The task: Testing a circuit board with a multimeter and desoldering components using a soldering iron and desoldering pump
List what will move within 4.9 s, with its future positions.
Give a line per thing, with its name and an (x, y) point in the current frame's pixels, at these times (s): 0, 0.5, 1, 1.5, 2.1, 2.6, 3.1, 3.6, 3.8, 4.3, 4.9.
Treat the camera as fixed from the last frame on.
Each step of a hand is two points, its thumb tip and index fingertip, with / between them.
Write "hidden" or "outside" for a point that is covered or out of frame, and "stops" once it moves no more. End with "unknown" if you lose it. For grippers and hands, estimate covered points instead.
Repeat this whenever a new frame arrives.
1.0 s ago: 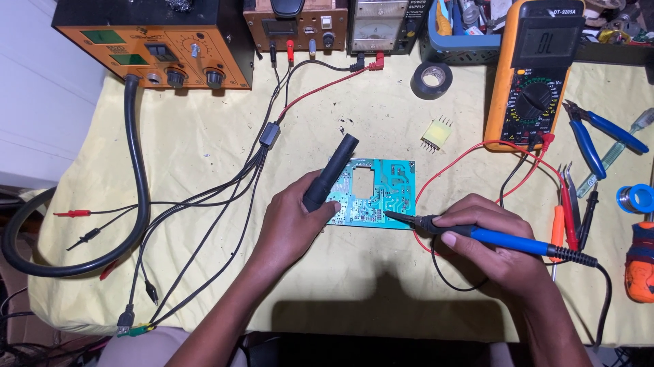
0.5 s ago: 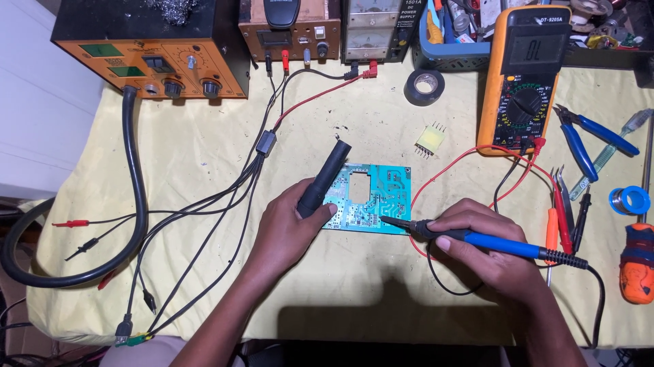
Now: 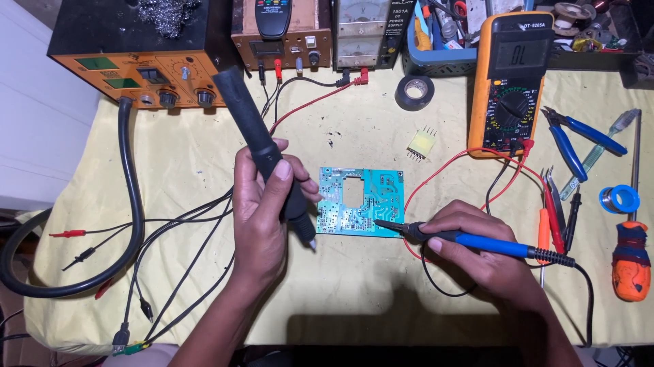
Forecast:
black and teal desoldering pump: (268, 158) (314, 153) (326, 165) (327, 164) (323, 176) (328, 182) (317, 170) (306, 158) (301, 137) (302, 129) (309, 136)
blue-handled soldering iron: (472, 242) (472, 241) (471, 241) (470, 241) (471, 242) (471, 243) (440, 230) (417, 203) (411, 189) (473, 183) (462, 179)
green circuit board: (361, 203) (361, 203) (361, 203) (361, 203) (361, 203) (361, 203) (363, 205) (358, 176) (353, 159) (358, 157) (358, 157)
left hand: (287, 165)/(283, 149) (332, 156)/(318, 150) (328, 161)/(339, 144) (328, 159)/(338, 149) (318, 175)/(333, 165) (331, 183)/(343, 173) (331, 190)/(322, 182) (324, 174)/(320, 175) (320, 143)/(315, 148) (320, 106)/(324, 114) (330, 122)/(332, 127)
right hand: (431, 243)/(421, 231) (432, 243)/(421, 231) (431, 243)/(421, 231) (429, 241)/(421, 231) (430, 242)/(422, 232) (430, 243)/(422, 232) (404, 241)/(407, 219) (389, 210)/(391, 195) (394, 188)/(385, 168) (458, 170)/(449, 171) (439, 167)/(432, 170)

